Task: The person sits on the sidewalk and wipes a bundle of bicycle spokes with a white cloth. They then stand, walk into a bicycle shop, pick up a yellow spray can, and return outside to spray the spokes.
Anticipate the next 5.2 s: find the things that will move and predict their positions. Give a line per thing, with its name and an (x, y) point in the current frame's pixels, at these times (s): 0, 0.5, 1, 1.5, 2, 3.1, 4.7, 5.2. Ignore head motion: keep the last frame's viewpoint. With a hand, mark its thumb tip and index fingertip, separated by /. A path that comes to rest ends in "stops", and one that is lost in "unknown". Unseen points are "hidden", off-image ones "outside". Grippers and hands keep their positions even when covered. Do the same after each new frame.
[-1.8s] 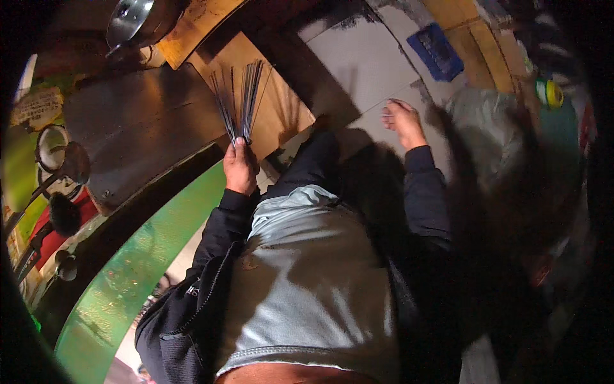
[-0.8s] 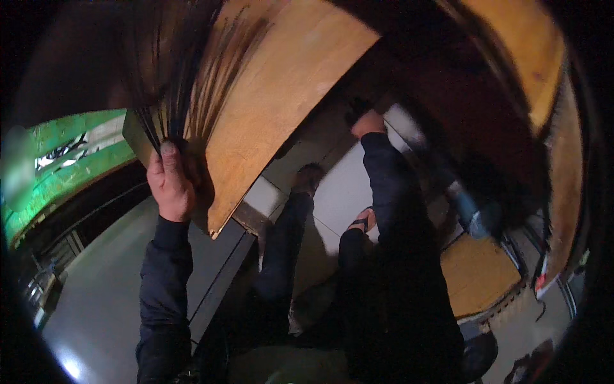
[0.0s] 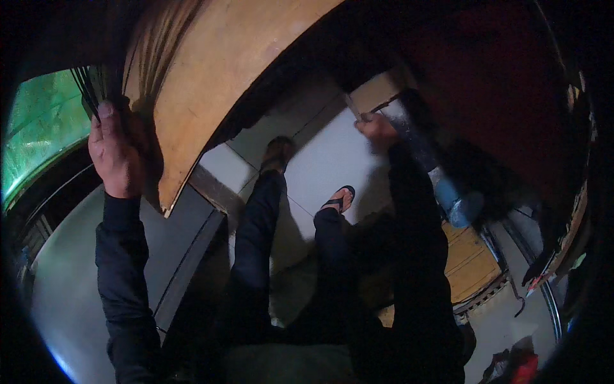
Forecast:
bundle of black bicycle spokes: (104, 67) (95, 79) (93, 85) (86, 91) (95, 77) (83, 102) (21, 130) hidden
yellow spray can: hidden (369, 95) (369, 95) hidden hidden hidden (62, 290) hidden
left hand: (105, 106)/(121, 109) (100, 109)/(121, 107) (96, 111)/(117, 117) (91, 122)/(113, 124) (101, 101)/(124, 107) (93, 135)/(116, 128) (36, 173)/(45, 165) unknown
right hand: (361, 121)/(362, 118) (379, 116)/(385, 114) (376, 102)/(384, 99) (373, 84)/(383, 76) (414, 92)/(408, 87) (360, 67)/(367, 59) unknown

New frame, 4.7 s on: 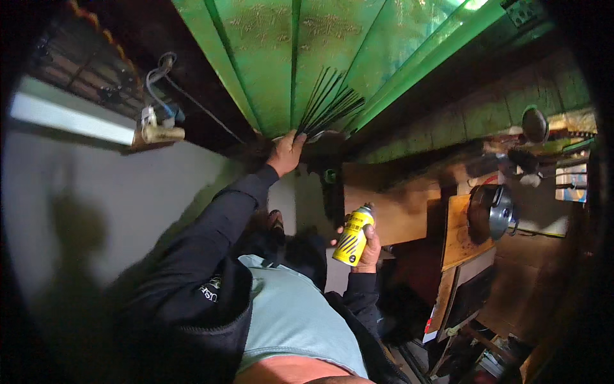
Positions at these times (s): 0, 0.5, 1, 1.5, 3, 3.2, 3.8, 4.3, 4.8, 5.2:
bundle of black bicycle spokes: (324, 104) (310, 22) outside outside outside outside outside outside outside outside
yellow spray can: (353, 236) (356, 150) (331, 44) outside outside outside outside outside outside outside
green plastic strip curtain: (307, 58) (317, 26) (239, 19) outside hidden hidden hidden hidden hidden hidden
left hand: (302, 136)/(299, 137) (298, 48)/(296, 55) (219, 12)/(219, 21) outside outside outside outside outside outside outside
right hand: (372, 228)/(363, 209) (372, 135)/(361, 127) (339, 20)/(335, 17) outside outside outside outside outside outside outside

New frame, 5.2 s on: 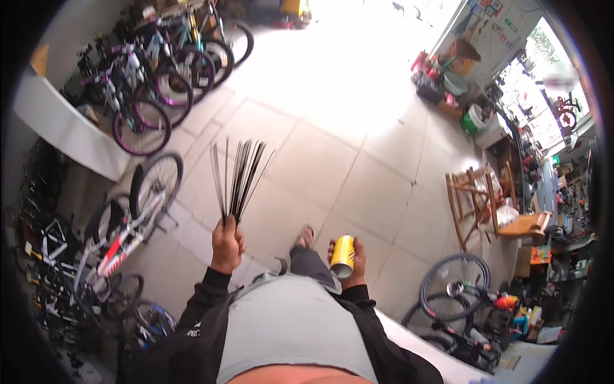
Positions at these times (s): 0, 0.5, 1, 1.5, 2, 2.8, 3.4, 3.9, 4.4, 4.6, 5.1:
bundle of black bicycle spokes: (238, 180) (253, 80) (327, 15) (330, 4) outside outside outside outside outside outside outside
yellow spray can: (342, 256) (356, 116) (391, 83) (387, 32) (400, 31) (394, 4) outside outside outside outside outside
left hand: (231, 216)/(234, 228) (249, 100)/(253, 108) (321, 22)/(322, 27) (330, 9)/(331, 12) outside outside outside outside outside outside outside
right hand: (359, 238)/(336, 240) (365, 103)/(352, 107) (400, 81)/(389, 79) (393, 30)/(386, 30) (405, 31)/(399, 29) (398, 2)/(395, 3) outside outside outside outside outside

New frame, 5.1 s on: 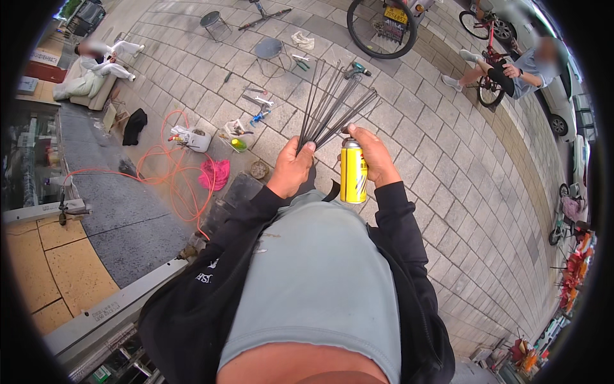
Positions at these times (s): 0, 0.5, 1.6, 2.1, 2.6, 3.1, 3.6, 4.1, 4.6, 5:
bundle of black bicycle spokes: (328, 106) (289, 14) outside outside outside outside outside stops
yellow spray can: (353, 172) (336, 91) outside outside outside outside stops
left hand: (311, 145)/(310, 152) (284, 33)/(282, 38) outside outside outside outside outside stops
right hand: (351, 127)/(344, 135) (336, 66)/(339, 73) outside outside outside outside stops

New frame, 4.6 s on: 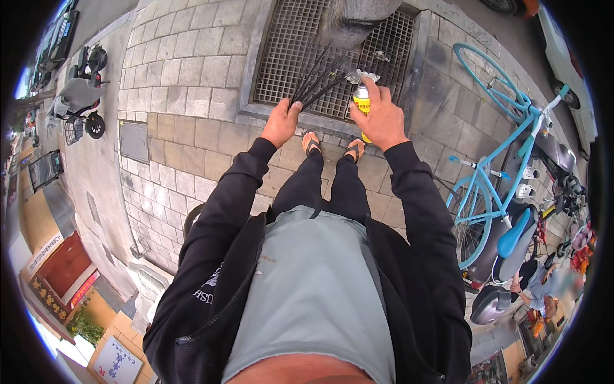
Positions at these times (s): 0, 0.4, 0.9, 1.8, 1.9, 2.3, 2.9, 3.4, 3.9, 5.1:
bundle of black bicycle spokes: (313, 80) (310, 78) (307, 76) (305, 71) (305, 70) (309, 71) (309, 68) (305, 55) (306, 67) (330, 65)
yellow spray can: (363, 108) (361, 107) (353, 121) (356, 117) (341, 123) (347, 111) (349, 111) (360, 109) (352, 84) (382, 112)
left hand: (299, 103)/(296, 112) (297, 101)/(292, 109) (294, 98)/(290, 108) (293, 92)/(290, 102) (294, 92)/(291, 102) (296, 94)/(290, 106) (297, 91)/(292, 102) (287, 90)/(293, 97) (292, 108)/(294, 111) (311, 115)/(313, 115)
right hand: (356, 105)/(367, 79) (352, 107)/(363, 79) (349, 122)/(360, 95) (343, 119)/(358, 92) (337, 123)/(349, 94) (334, 116)/(344, 87) (336, 112)/(348, 83) (349, 115)/(363, 86) (345, 91)/(351, 58) (380, 116)/(389, 86)

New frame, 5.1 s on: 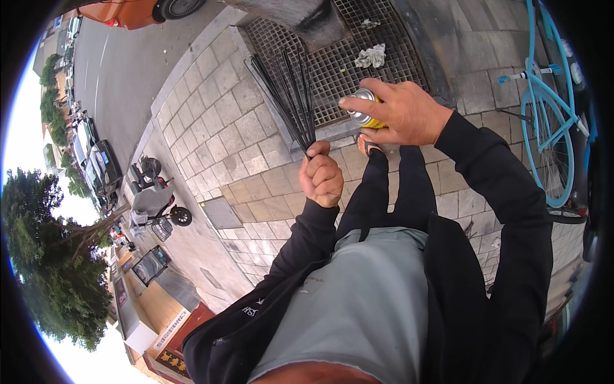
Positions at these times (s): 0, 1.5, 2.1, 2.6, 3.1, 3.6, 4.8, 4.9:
bundle of black bicycle spokes: (293, 99) (287, 99) (293, 95) (294, 98) (303, 95) (283, 94) (287, 108) (285, 109)
yellow spray can: (367, 109) (390, 107) (361, 78) (364, 81) (363, 91) (345, 90) (353, 127) (357, 131)
left hand: (308, 154)/(309, 154) (314, 167)/(312, 168) (302, 150)/(312, 157) (298, 152)/(310, 159) (300, 143)/(309, 150) (277, 142)/(270, 142) (279, 150)/(272, 145) (280, 149)/(274, 147)
right hand: (371, 112)/(351, 80) (381, 122)/(379, 79) (359, 100)/(336, 56) (360, 107)/(329, 66) (365, 100)/(336, 57) (327, 89)/(311, 47) (336, 121)/(333, 78) (340, 124)/(339, 82)

